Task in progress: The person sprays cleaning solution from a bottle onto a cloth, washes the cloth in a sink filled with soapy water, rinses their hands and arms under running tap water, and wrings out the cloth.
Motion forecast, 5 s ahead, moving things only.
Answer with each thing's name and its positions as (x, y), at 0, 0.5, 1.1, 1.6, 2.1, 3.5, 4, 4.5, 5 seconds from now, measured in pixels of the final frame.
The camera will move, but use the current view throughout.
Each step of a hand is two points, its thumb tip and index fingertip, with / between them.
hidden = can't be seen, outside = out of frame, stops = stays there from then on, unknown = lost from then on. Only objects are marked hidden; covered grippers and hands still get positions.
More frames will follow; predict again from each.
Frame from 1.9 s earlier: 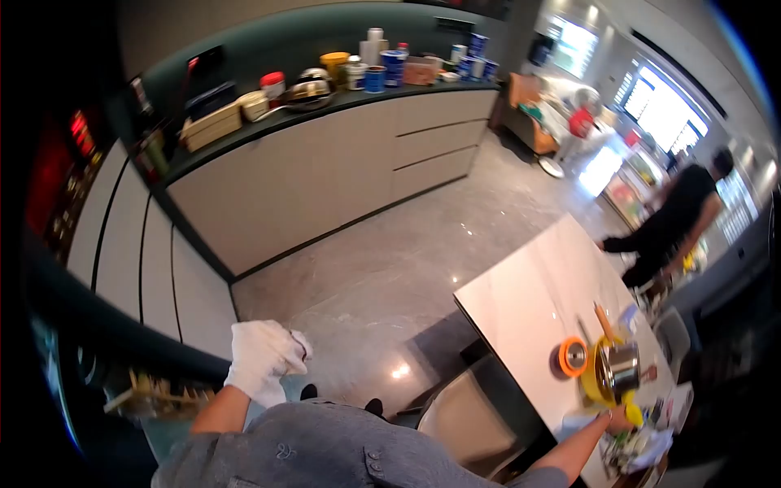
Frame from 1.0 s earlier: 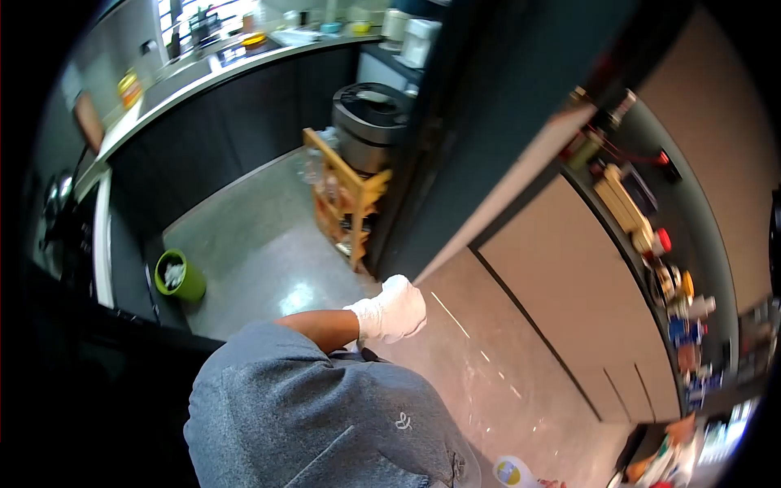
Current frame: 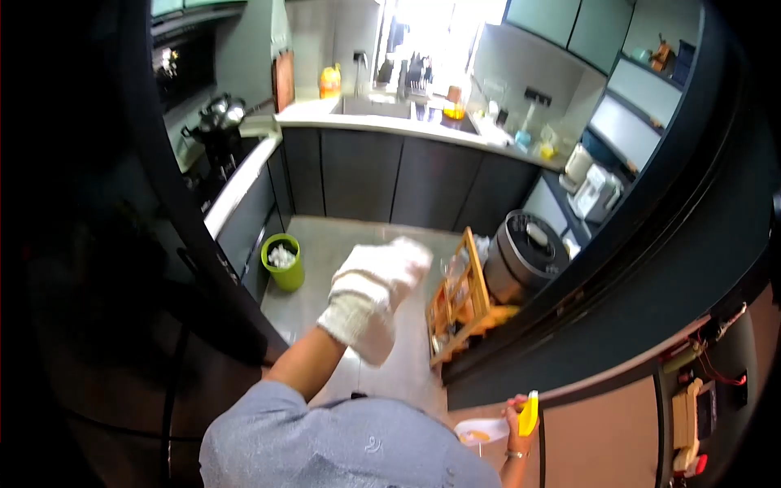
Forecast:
white cloth with brown stripe: (372, 293) (329, 263) (326, 195) (358, 161) (391, 109) (356, 93) (343, 102) (322, 94) (313, 114)
white spray bottle with yellow trigger: (493, 428) (478, 384) (424, 238) (426, 168) (430, 126) (395, 102) (395, 110) (365, 99) (341, 97)
left hand: (402, 282)/(410, 274) (354, 252)/(356, 245) (345, 181)/(347, 178) (376, 146)/(374, 146) (405, 103)/(403, 102) (364, 88)/(364, 85) (347, 95)/(345, 91) (321, 89)/(319, 87) (303, 116)/(303, 117)
right hand: (508, 409)/(518, 399) (480, 364)/(485, 353) (425, 224)/(433, 214) (432, 152)/(437, 150) (428, 118)/(430, 113) (389, 101)/(389, 97) (389, 108)/(387, 106) (361, 96)/(362, 94) (335, 97)/(336, 93)

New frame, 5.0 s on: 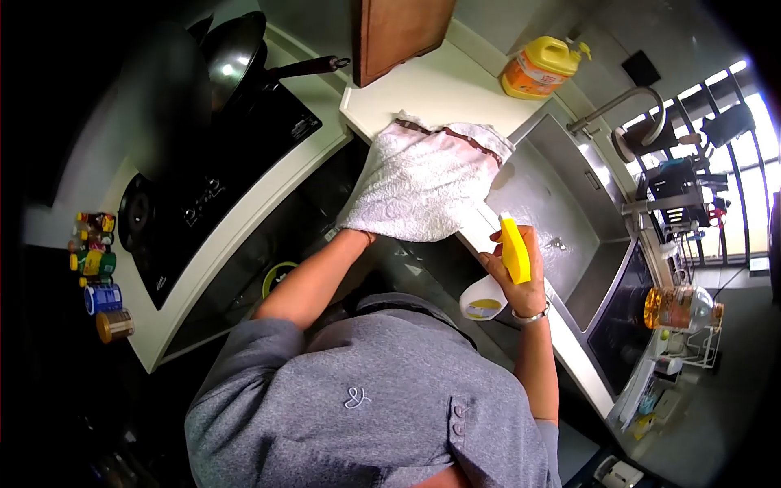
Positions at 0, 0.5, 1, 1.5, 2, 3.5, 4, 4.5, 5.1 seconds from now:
white cloth with brown stripe: (421, 179) (417, 188) (419, 189) (416, 188) (447, 185) (443, 162) (436, 160) (434, 162) (430, 162)
white spray bottle with yellow trigger: (492, 287) (514, 296) (492, 289) (513, 311) (524, 313) (510, 283) (509, 286) (490, 270) (497, 294)
left hand: (385, 176)/(393, 166) (374, 185)/(383, 172) (379, 193)/(384, 174) (384, 201)/(377, 173) (408, 187)/(420, 173) (402, 184)/(391, 178) (371, 162)/(374, 156) (368, 169)/(371, 164) (353, 160)/(351, 165)
right hand: (484, 257)/(504, 236) (503, 256)/(518, 242) (473, 245)/(487, 233) (501, 276)/(513, 266) (515, 285)/(528, 275) (503, 236)/(523, 227) (504, 244)/(523, 234) (477, 232)/(499, 214) (478, 258)/(497, 241)

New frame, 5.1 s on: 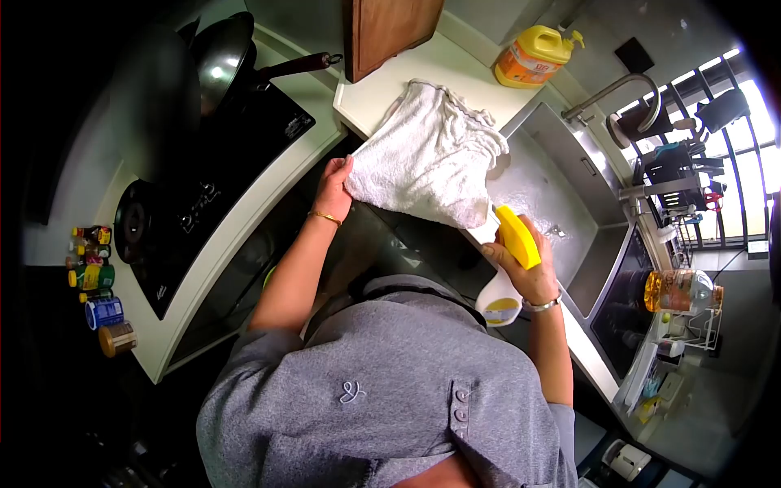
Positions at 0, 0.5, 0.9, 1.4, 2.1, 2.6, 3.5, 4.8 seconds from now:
white spray bottle with yellow trigger: (503, 287) (518, 313) (512, 300) (521, 291) (509, 313) (515, 305) (632, 349) (624, 359)
left hand: (349, 158)/(347, 162) (363, 170)/(361, 165) (337, 153)/(337, 147) (327, 174)/(328, 170) (337, 188)/(336, 170) (342, 185)/(340, 160) (360, 173)/(361, 164) (428, 207)/(422, 185)
right hand: (482, 252)/(500, 233) (514, 282)/(530, 268) (501, 263)/(520, 248) (531, 249)/(545, 240) (486, 294)/(500, 273) (499, 294)/(514, 270) (662, 342)/(671, 341) (505, 159)/(513, 150)

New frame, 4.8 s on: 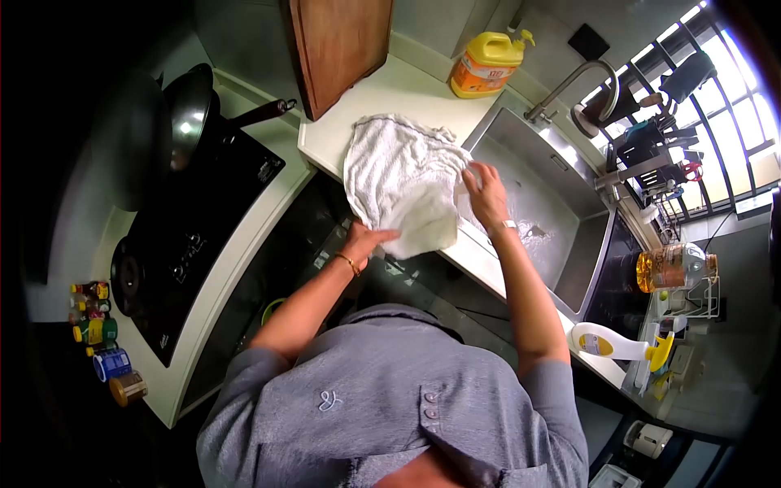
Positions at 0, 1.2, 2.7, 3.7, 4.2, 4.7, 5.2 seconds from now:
white cloth with brown stripe: (403, 183) (433, 192) (494, 211) (505, 215) (501, 193) (492, 207) (501, 218)
left hand: (397, 234)/(390, 212) (430, 205)/(409, 164) (501, 181)/(501, 190) (482, 191)/(478, 190) (503, 182)/(507, 188) (490, 177)/(482, 192) (514, 161)/(501, 172)
right hand: (466, 175)/(473, 165) (418, 179)/(421, 172) (517, 175)/(518, 180) (548, 218)/(551, 230) (524, 176)/(525, 173) (524, 205)/(520, 210) (546, 218)/(544, 234)

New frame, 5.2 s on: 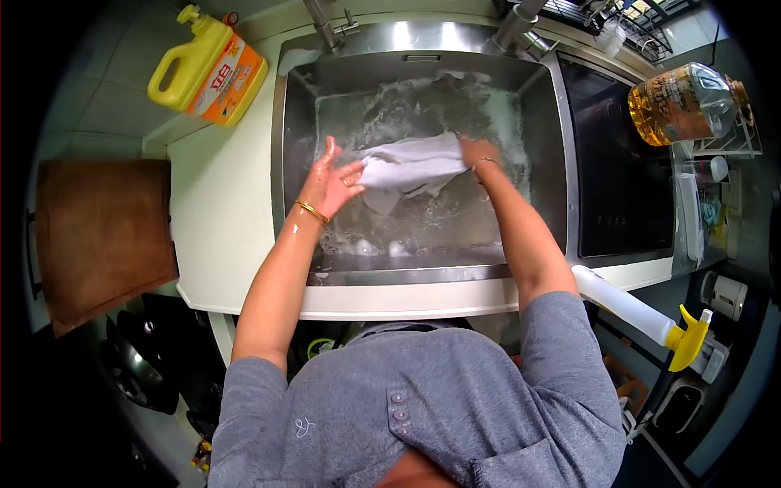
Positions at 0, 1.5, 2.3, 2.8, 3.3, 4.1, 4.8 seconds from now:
white cloth with brown stripe: (411, 167) (378, 163) (376, 208) stops
left hand: (334, 142)/(346, 150) (372, 169)/(390, 153) (314, 215)/(316, 196) (340, 257)/(335, 255) (342, 253)/(336, 253) (342, 249)/(331, 244) (341, 251)/(331, 246)
right hand: (461, 135)/(476, 150) (397, 195)/(393, 155) (472, 205)/(479, 188) (470, 242)/(474, 237) (535, 314)/(539, 306) (444, 270)/(455, 271) (442, 264)/(455, 266)

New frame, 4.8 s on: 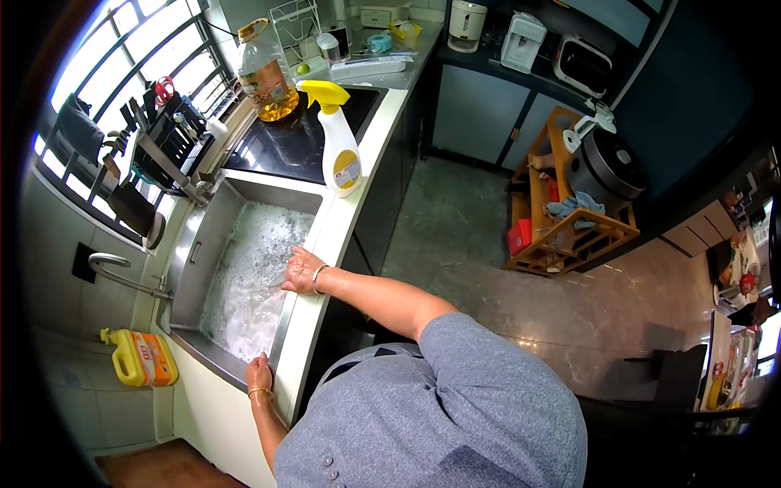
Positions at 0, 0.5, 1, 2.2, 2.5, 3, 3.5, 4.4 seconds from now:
white cloth with brown stripe: (250, 317) (250, 317) (250, 317) (210, 299) (226, 287) (248, 297) (253, 290) (224, 316)
white spray bottle with yellow trigger: (338, 144) (338, 144) (338, 144) (338, 144) (338, 144) (338, 144) (338, 144) (231, 192)
left hand: (263, 353)/(265, 361) (264, 353)/(267, 362) (260, 354)/(262, 358) (220, 333)/(230, 311) (219, 323)/(228, 322) (245, 313)/(255, 312) (243, 311)/(250, 306) (210, 320)/(210, 317)
right hand: (284, 289)/(297, 282) (288, 288)/(298, 281) (277, 263)/(279, 254) (189, 285)/(189, 281) (232, 236)/(226, 227) (266, 215)/(254, 204) (342, 166)/(354, 153) (214, 196)/(198, 187)

